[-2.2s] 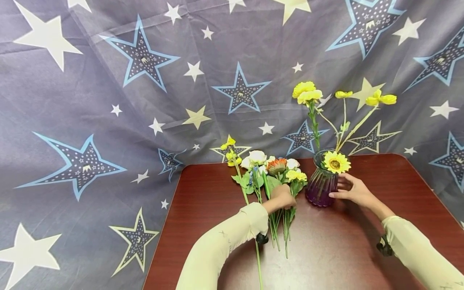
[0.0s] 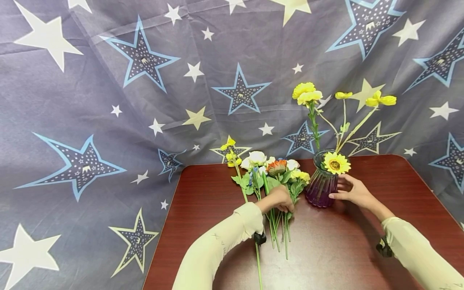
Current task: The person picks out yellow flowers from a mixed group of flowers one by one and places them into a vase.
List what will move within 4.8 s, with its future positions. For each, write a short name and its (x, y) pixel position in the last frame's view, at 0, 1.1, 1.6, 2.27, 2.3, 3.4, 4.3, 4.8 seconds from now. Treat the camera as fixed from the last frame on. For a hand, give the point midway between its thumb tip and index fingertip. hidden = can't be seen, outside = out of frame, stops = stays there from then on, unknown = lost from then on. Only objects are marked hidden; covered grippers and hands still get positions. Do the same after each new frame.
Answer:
pale yellow carnation: (296, 193) (296, 171) (296, 166) (295, 161) (295, 160) (293, 142) (298, 120) (308, 114)
left hand: (285, 208) (286, 186) (287, 183) (288, 179) (288, 179) (288, 162) (296, 137) (305, 134)

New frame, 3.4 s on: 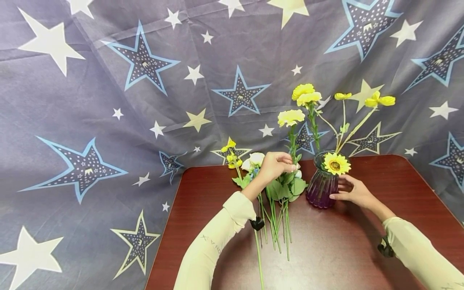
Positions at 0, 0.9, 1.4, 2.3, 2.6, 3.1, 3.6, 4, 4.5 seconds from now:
pale yellow carnation: (293, 143) (298, 121) (308, 116) (315, 119) (320, 124) (327, 131) (327, 134) (326, 137) (324, 138)
left hand: (288, 163) (296, 138) (305, 135) (311, 139) (314, 143) (319, 150) (318, 154) stops

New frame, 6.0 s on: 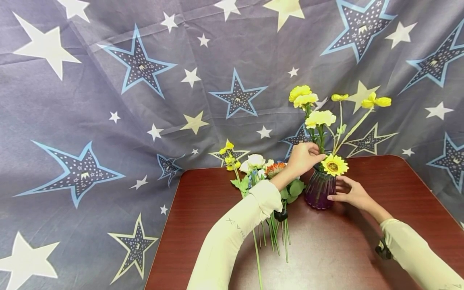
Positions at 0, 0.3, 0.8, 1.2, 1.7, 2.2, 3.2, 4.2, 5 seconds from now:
pale yellow carnation: (321, 143) (319, 142) (315, 144) stops
left hand: (316, 153) (313, 152) (310, 153) (309, 155) (308, 156) (307, 157) (288, 163) (256, 175) (241, 188)

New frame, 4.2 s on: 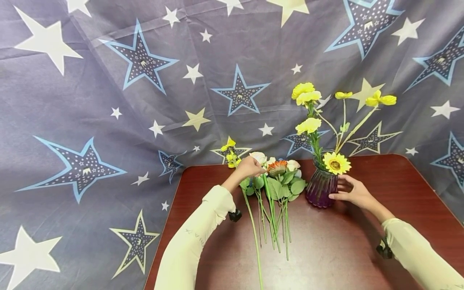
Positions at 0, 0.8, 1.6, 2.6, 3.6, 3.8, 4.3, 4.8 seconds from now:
left hand: (257, 173) (243, 185) (240, 192) (242, 201) (240, 204) (241, 204) (241, 204) (246, 202)

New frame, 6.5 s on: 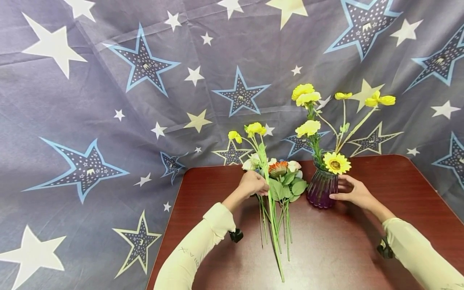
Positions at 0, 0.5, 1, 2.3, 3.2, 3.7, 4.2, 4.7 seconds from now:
long branching yellow flower stem: (268, 184) (268, 176) (272, 169) (274, 146) (273, 127) (274, 116) (272, 107) (271, 100)
left hand: (263, 187) (264, 177) (265, 173) (268, 158) (269, 142) (270, 135) (268, 135) (268, 128)

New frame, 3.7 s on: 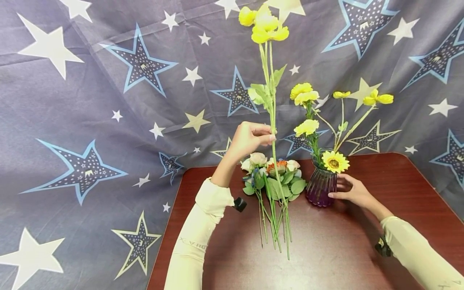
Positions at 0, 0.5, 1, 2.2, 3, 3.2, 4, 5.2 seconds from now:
long branching yellow flower stem: (273, 115) (270, 107) (270, 100) (263, 71) (276, 77) (280, 85) (289, 98) (297, 112)
left hand: (269, 135) (267, 134) (266, 127) (269, 94) (281, 99) (283, 103) (292, 120) (300, 136)

